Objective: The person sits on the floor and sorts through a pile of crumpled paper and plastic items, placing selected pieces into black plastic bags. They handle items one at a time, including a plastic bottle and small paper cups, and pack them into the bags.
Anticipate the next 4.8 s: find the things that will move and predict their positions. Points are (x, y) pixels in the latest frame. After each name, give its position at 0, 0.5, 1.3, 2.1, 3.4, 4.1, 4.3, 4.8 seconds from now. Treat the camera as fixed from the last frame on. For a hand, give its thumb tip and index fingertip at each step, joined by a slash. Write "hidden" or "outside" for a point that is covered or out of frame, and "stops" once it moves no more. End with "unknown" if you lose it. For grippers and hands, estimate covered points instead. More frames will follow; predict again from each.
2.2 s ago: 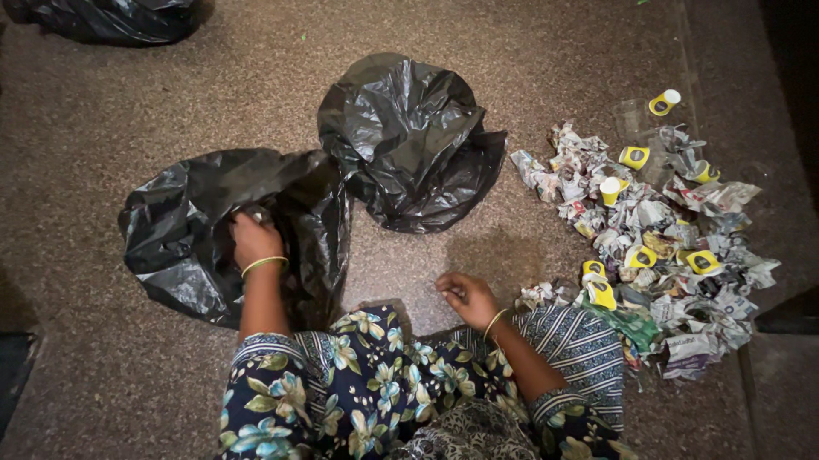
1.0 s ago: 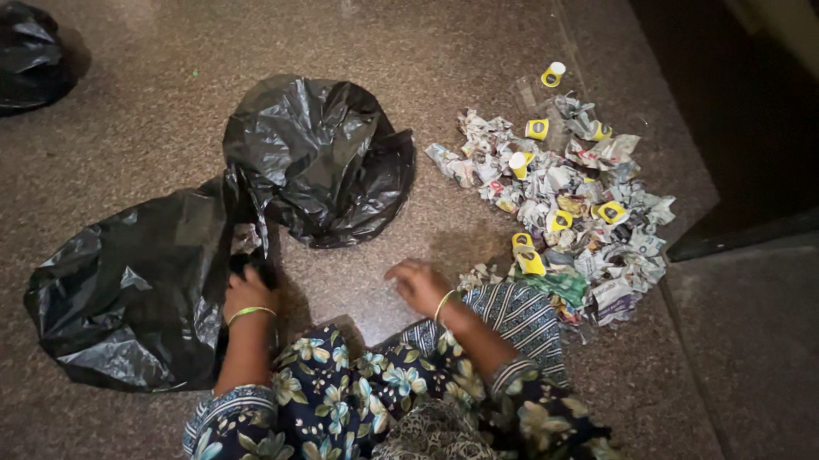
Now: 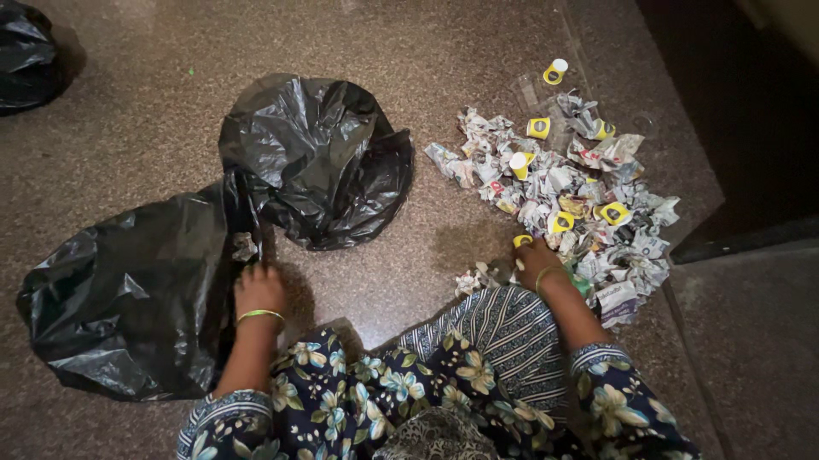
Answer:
flattened yellow paper cup: hidden hidden (396, 275) (360, 270) (382, 287) (407, 267) (416, 262) (437, 248)
left hand: (272, 284)/(268, 270) (329, 276)/(305, 253) (391, 286)/(390, 275) (360, 274)/(355, 265) (380, 294)/(376, 278) (381, 292)/(374, 268) (375, 291)/(373, 268) (375, 289)/(374, 272)
right hand: (517, 271)/(516, 254) (514, 250)/(512, 233) (411, 282)/(405, 256) (403, 287)/(399, 267) (399, 301)/(392, 278) (415, 270)/(415, 261) (423, 261)/(423, 254) (442, 250)/(443, 239)

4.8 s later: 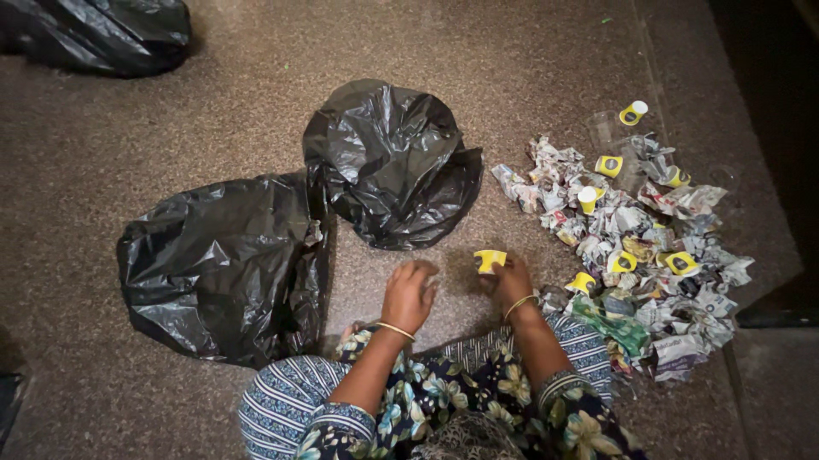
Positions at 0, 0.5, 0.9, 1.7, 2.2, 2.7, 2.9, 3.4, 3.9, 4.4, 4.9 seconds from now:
flattened yellow paper cup: (490, 261) (460, 211) hidden hidden hidden hidden hidden hidden hidden hidden hidden
left hand: (433, 289)/(434, 272) (433, 284)/(433, 269) (434, 291)/(435, 275) (425, 295)/(429, 277) (429, 294)/(431, 276) (426, 295)/(429, 277) (425, 298)/(428, 276) (427, 299)/(429, 281) (429, 298)/(430, 281) (430, 300)/(431, 284) (434, 299)/(425, 256)
right hand: (494, 264)/(496, 253) (465, 219)/(470, 204) (441, 268)/(438, 256) (443, 287)/(439, 278) (535, 265)/(533, 252) (614, 243)/(619, 233) (588, 242)/(593, 232) (571, 258)/(573, 243) (560, 261)/(567, 247) (558, 259)/(572, 237) (544, 270)/(554, 245)

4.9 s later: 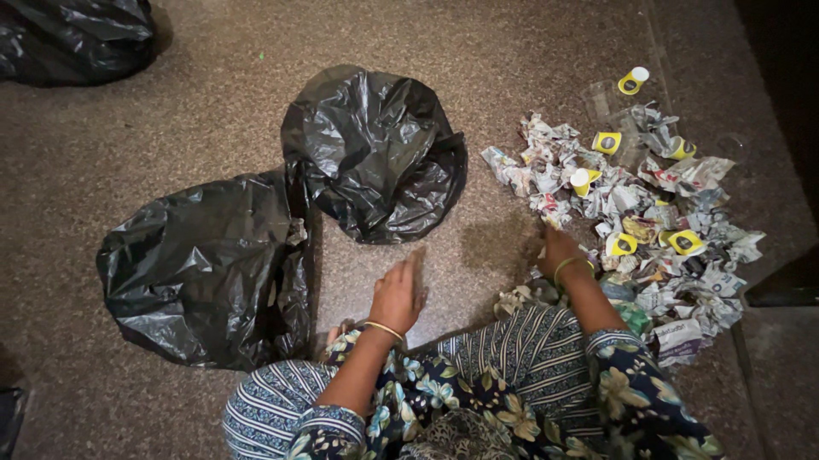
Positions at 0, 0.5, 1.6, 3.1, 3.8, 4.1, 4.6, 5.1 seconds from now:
crumpled stained newspaper piece: (543, 249) (526, 253) (433, 282) (431, 269) (429, 266) stops
left hand: (423, 294)/(412, 251) (393, 273)/(350, 229) (437, 293)/(423, 264) (408, 265)/(405, 257) (396, 258)/(394, 264) (387, 255)/(384, 260) (379, 253)/(379, 260) (374, 251)/(373, 261)
right hand: (538, 259)/(548, 231) (527, 241)/(530, 222) (441, 297)/(439, 269) (462, 268)/(462, 250) (467, 264)/(468, 248) (469, 262)/(470, 247) (474, 264)/(473, 246) (475, 263)/(476, 245)

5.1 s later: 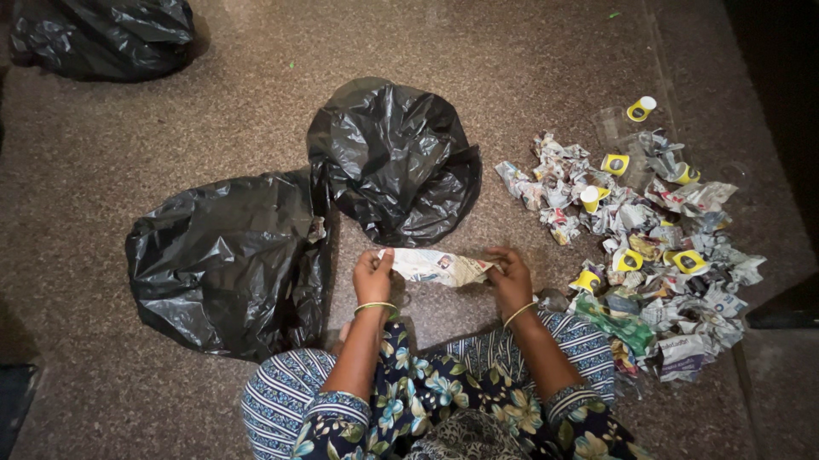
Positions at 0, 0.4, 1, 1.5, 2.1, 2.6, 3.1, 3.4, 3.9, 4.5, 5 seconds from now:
crumpled stained newspaper piece: (436, 267) (436, 270) (430, 275) (442, 280) (448, 280) (447, 266) (447, 269) (448, 270) (447, 263) (450, 268) (442, 274)
left hand: (390, 251)/(388, 261) (392, 250)/(390, 260) (404, 254)/(397, 263) (432, 269)/(413, 253) (423, 272)/(423, 267) (412, 259)/(409, 268) (412, 257)/(410, 266) (412, 258)/(411, 268) (412, 265)/(408, 248) (407, 281)/(427, 253) (441, 295)/(446, 283)
right hand: (487, 268)/(489, 251) (489, 267)/(489, 250) (441, 294)/(455, 259) (456, 282)/(458, 271) (469, 270)/(469, 265) (483, 262)/(482, 255) (487, 259)/(485, 253) (488, 260)/(485, 253) (505, 249)/(498, 242) (442, 308)/(491, 233) (445, 303)/(435, 274)

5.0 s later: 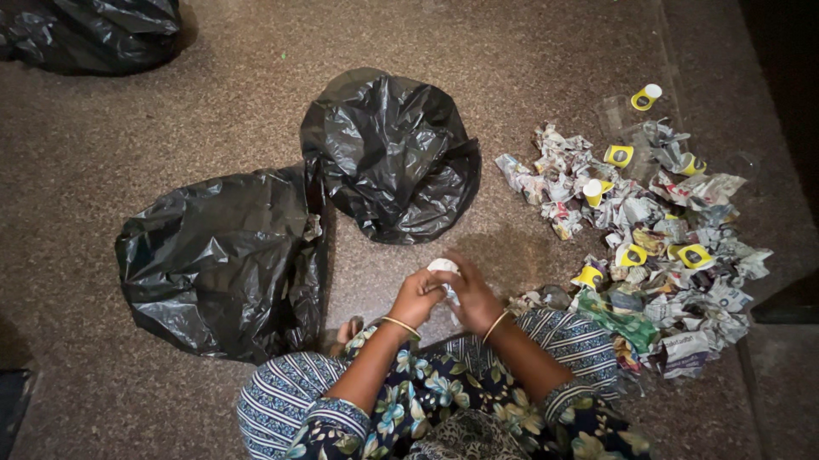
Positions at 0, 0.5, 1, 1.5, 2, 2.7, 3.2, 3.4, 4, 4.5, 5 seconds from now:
crumpled stained newspaper piece: (444, 272) (451, 268) (464, 306) (457, 298) (459, 296) (432, 272) hidden hidden hidden hidden hidden
left hand: (443, 293)/(447, 281) (462, 307)/(438, 245) (479, 326)/(468, 266) (461, 307)/(452, 263) (466, 309)/(456, 277) (432, 272)/(430, 268) (381, 279)/(374, 275) (325, 273)/(319, 269) (239, 223)/(225, 211) (314, 281)/(289, 252) (415, 329)/(414, 318)
right hand: (447, 302)/(436, 273) (458, 279)/(458, 273) (470, 275)/(463, 270) (457, 285)/(452, 272) (472, 276)/(458, 261) (453, 276)/(432, 265) (448, 280)/(439, 265) (447, 285)/(439, 269) (441, 299)/(438, 276) (431, 311)/(431, 286) (413, 361)/(416, 343)

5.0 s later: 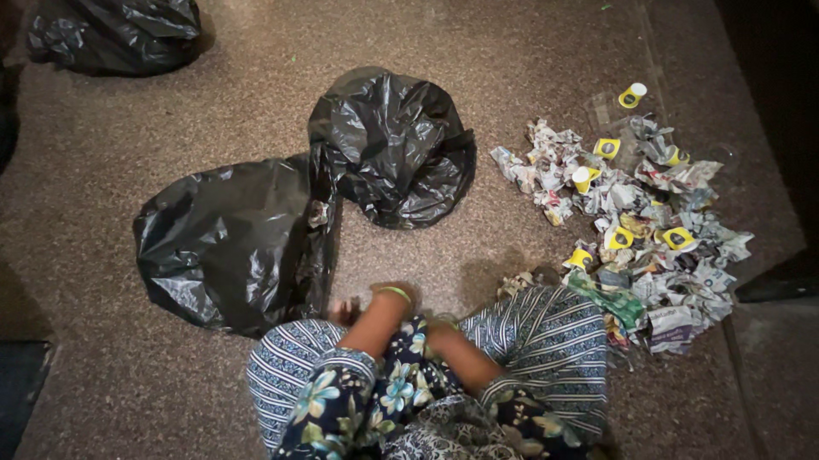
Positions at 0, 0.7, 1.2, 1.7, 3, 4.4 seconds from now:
left hand: (410, 310)/(409, 301) (462, 298)/(466, 291) (484, 306)/(491, 282) (480, 272)/(486, 252) (450, 235)/(453, 211) (445, 233)/(445, 209)
right hand: (407, 338)/(410, 323) (405, 335)/(406, 310) (406, 332)/(406, 302) (433, 311)/(431, 277) (516, 287)/(515, 255) (556, 249)/(574, 239)

